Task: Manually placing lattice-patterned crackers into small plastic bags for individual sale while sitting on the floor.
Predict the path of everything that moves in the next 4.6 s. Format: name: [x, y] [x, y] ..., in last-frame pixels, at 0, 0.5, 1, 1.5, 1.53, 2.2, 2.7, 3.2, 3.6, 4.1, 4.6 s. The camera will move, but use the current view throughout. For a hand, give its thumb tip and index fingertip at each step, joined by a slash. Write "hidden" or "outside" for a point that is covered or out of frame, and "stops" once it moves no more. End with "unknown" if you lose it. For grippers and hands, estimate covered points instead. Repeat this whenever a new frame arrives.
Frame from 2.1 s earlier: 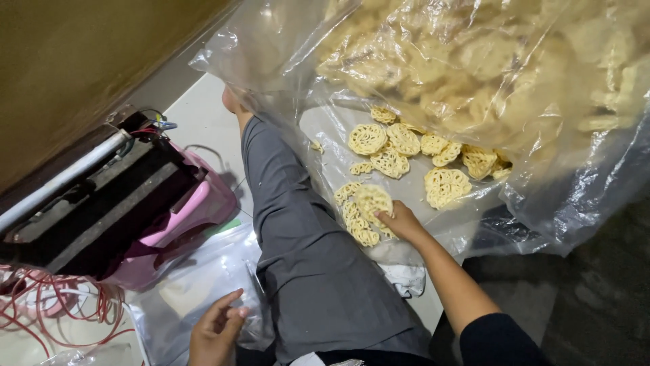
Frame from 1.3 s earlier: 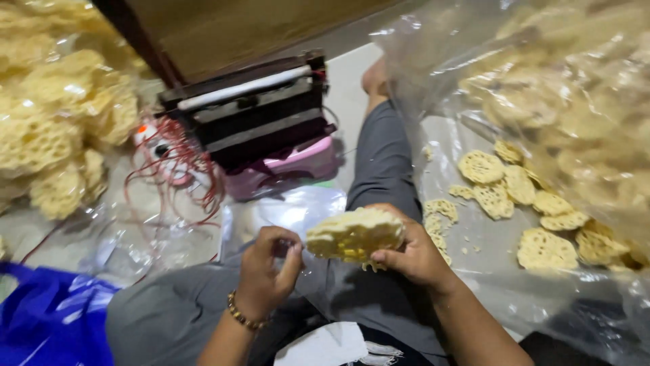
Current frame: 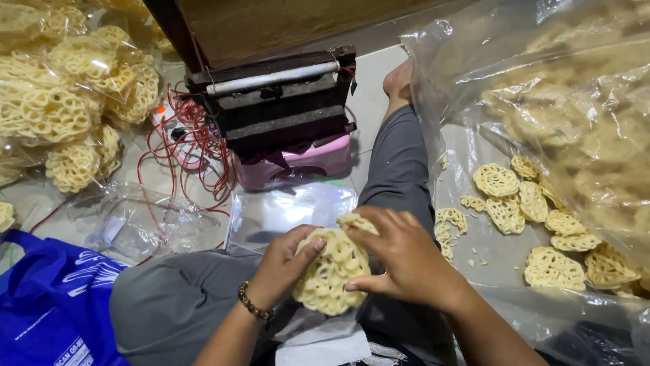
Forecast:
small clear plastic bag: [327, 280] [340, 277] [356, 273] [353, 293] [353, 293] [348, 279] [360, 296] [384, 271] [372, 280] [367, 276] [365, 249]
round lattice cracker: [331, 271] [339, 272] [342, 283] [345, 306] [346, 306] [347, 281] [358, 302] [379, 276] [372, 284] [366, 281] [364, 253]
partial lattice cracker: [357, 224] [395, 194] [378, 246] [375, 255] [377, 263] hidden hidden hidden hidden hidden hidden
broken cracker pieces: [450, 221] [450, 221] [450, 221] [450, 221] [450, 221] [450, 221] [445, 214] [429, 198] [392, 261] hidden hidden
left hand: [321, 244]/[328, 235] [326, 287]/[326, 252] [336, 293]/[338, 256] [354, 301]/[353, 267] [354, 299]/[353, 268] [340, 260]/[345, 242] [350, 269]/[349, 264] [378, 277]/[378, 234] [364, 272]/[367, 241] [362, 244]/[366, 229] [327, 236]/[350, 220]
right hand: [346, 284]/[344, 225] [408, 203]/[411, 170] [383, 247]/[366, 218] [393, 232]/[380, 220] [391, 239]/[378, 230] [450, 201]/[443, 190] [452, 221]/[450, 208] [438, 202]/[449, 180] [396, 255]/[384, 249] [394, 245]/[387, 247] [416, 231]/[417, 222]

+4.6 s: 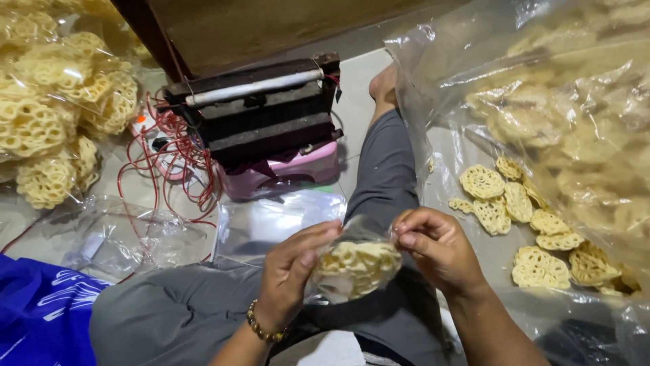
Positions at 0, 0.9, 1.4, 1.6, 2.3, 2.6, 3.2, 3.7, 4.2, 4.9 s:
small clear plastic bag: [353, 262] [309, 234] [279, 151] [276, 148] [260, 161] [266, 233] [239, 282] outside hidden hidden
round lattice cracker: [353, 266] [309, 236] [280, 155] [277, 152] [261, 168] [266, 234] [239, 282] outside hidden hidden
oval lattice cracker: [518, 201] [518, 201] [518, 201] [518, 201] [518, 201] [518, 201] [518, 201] [518, 201] [518, 201] [487, 221]
round lattice cracker: [493, 216] [493, 216] [493, 216] [493, 216] [493, 216] [493, 216] [493, 216] [493, 216] [493, 216] [466, 239]
left hand: [315, 253]/[338, 235] [269, 236]/[271, 216] [224, 109]/[227, 114] [220, 107]/[224, 110] [216, 136]/[223, 140] [234, 211]/[239, 207] [209, 271]/[215, 249] [167, 328]/[120, 311] [308, 238]/[299, 214] [316, 257]/[320, 253]
right hand: [403, 241]/[404, 233] [360, 238]/[351, 228] [311, 95]/[312, 96] [307, 93]/[307, 93] [300, 118]/[300, 109] [293, 198]/[283, 191] [265, 281]/[261, 249] [210, 167]/[199, 146] [446, 188]/[445, 180] [483, 222]/[486, 215]

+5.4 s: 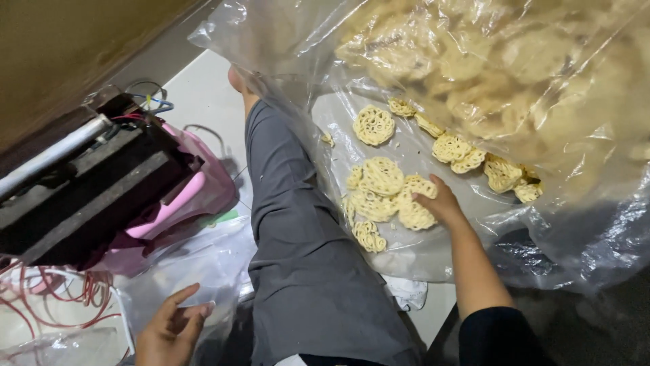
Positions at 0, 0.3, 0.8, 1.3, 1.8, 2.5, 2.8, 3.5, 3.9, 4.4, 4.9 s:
small clear plastic bag: [203, 310] [176, 346] [207, 356] [163, 365] outside outside outside [222, 347] [258, 293] [284, 324] [277, 337]
large lattice cracker: [416, 201] [421, 202] [328, 289] [236, 223] [249, 229] [210, 320] [192, 332] [225, 346] [242, 286] [287, 335] [280, 343]
broken cracker piece: [369, 236] [369, 236] [369, 236] [369, 236] [369, 236] [369, 236] [369, 236] [369, 236] [369, 236] [358, 231] [353, 196]
left hand: [206, 317]/[196, 293] [144, 338]/[130, 332] [200, 344]/[191, 298] outside/[159, 331] outside outside outside/[114, 338] [206, 349]/[203, 309] [227, 330]/[230, 286] [271, 354]/[270, 296] [261, 365]/[261, 295]
right hand: [415, 198]/[432, 177] [432, 204]/[438, 183] [333, 285]/[320, 262] [242, 253]/[243, 216] [259, 254]/[256, 217] [232, 358]/[232, 310] [224, 349]/[180, 339] outside/[219, 339] [276, 280]/[269, 278] [363, 247]/[356, 217] [370, 195]/[373, 184]

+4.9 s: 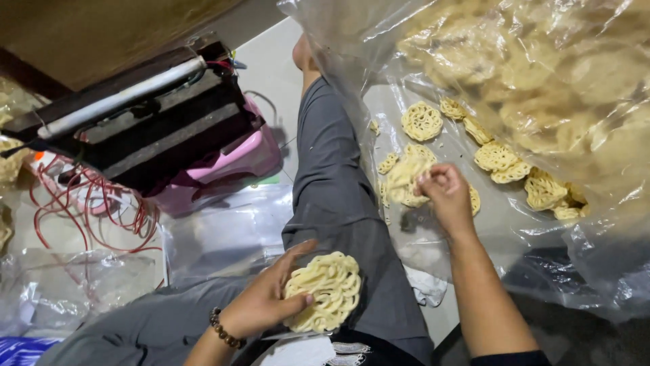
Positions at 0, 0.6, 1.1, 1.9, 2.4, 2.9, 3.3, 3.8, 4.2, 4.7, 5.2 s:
small clear plastic bag: [325, 283] [325, 298] [327, 297] [283, 279] [293, 325] [282, 336] [289, 341] [289, 301] [277, 279] [286, 283] [250, 282]
large lattice cracker: [323, 292] [323, 303] [324, 307] [285, 289] [293, 337] [282, 347] [289, 351] [283, 316] [272, 289] [284, 286] [251, 284]
broken cracker piece: [403, 183] [322, 278] hidden hidden hidden hidden hidden hidden hidden hidden hidden
small cracker fragment: [387, 163] [387, 163] [387, 163] [387, 163] [387, 163] [387, 163] [387, 163] [384, 172] [382, 140] hidden hidden
left hand: [309, 301]/[315, 245] [330, 291]/[318, 249] [331, 295]/[331, 247] [286, 294]/[274, 228] [299, 317]/[296, 254] [286, 324]/[288, 277] [275, 333]/[283, 282] [273, 322]/[272, 284] [272, 298]/[257, 249] [293, 295]/[279, 259] [260, 305]/[228, 268]
right hand: [424, 182]/[429, 172] [338, 266]/[334, 263] [363, 213]/[365, 213] [398, 213]/[407, 197] [324, 284]/[308, 295] [311, 303]/[311, 300] [321, 315]/[321, 317] [387, 166]/[385, 172] [384, 153]/[389, 143] [312, 268]/[305, 258] [301, 253]/[292, 248]

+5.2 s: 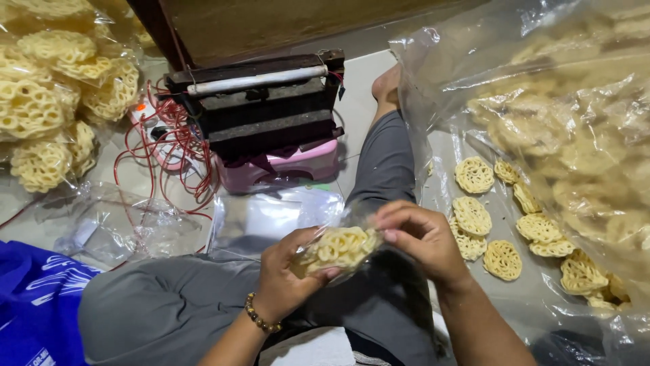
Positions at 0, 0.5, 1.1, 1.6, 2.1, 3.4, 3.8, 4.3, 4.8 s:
small clear plastic bag: [337, 249] [313, 245] [295, 232] [275, 148] [276, 139] [258, 285] [235, 298] hidden hidden
large lattice cracker: [337, 251] [313, 246] [295, 233] [276, 153] [277, 143] [258, 285] [235, 300] hidden hidden
oval lattice cracker: [471, 216] [471, 216] [471, 216] [471, 216] [471, 216] [471, 216] [471, 216] [471, 216] [497, 218]
left hand: [337, 271]/[324, 232] [269, 241]/[272, 237] [254, 236]/[255, 220] [224, 104]/[233, 110] [223, 96]/[226, 98] [231, 272]/[227, 251] [204, 312]/[214, 297] [283, 228]/[274, 212] [296, 226]/[291, 205]
right hand: [386, 238]/[381, 231] [369, 233]/[369, 232] [344, 236]/[343, 230] [314, 95]/[313, 95] [313, 84]/[313, 86] [283, 279]/[278, 246] [273, 284]/[251, 257] [435, 205]/[437, 188] [503, 222]/[505, 221]

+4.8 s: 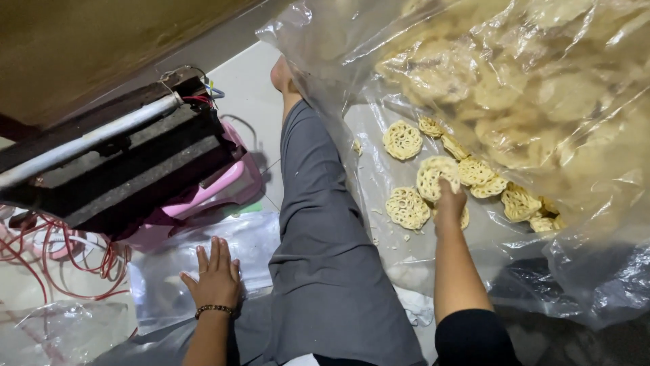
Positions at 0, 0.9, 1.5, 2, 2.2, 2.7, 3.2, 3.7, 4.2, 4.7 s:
oval lattice cracker: [438, 178] outside outside [281, 284] [277, 241] [287, 284] outside outside [205, 351] [177, 364]
round lattice cracker: [407, 207] outside outside [234, 309] [236, 245] [237, 263] [187, 363] [161, 355] [111, 355] outside
small clear plastic bag: hidden outside [207, 365] outside outside outside outside outside [150, 348] outside
left hand: [236, 262]/[223, 240] [215, 350]/[233, 296] outside/[180, 331] outside/[139, 302] outside/[152, 311] outside/[117, 319] outside/[134, 348] outside/[161, 330] outside/[172, 343] outside/[148, 320]
right hand: [443, 182]/[446, 179] outside outside [296, 290]/[277, 258] [292, 252]/[279, 215] [309, 296]/[289, 248] outside outside [236, 351]/[229, 333] outside/[191, 330]

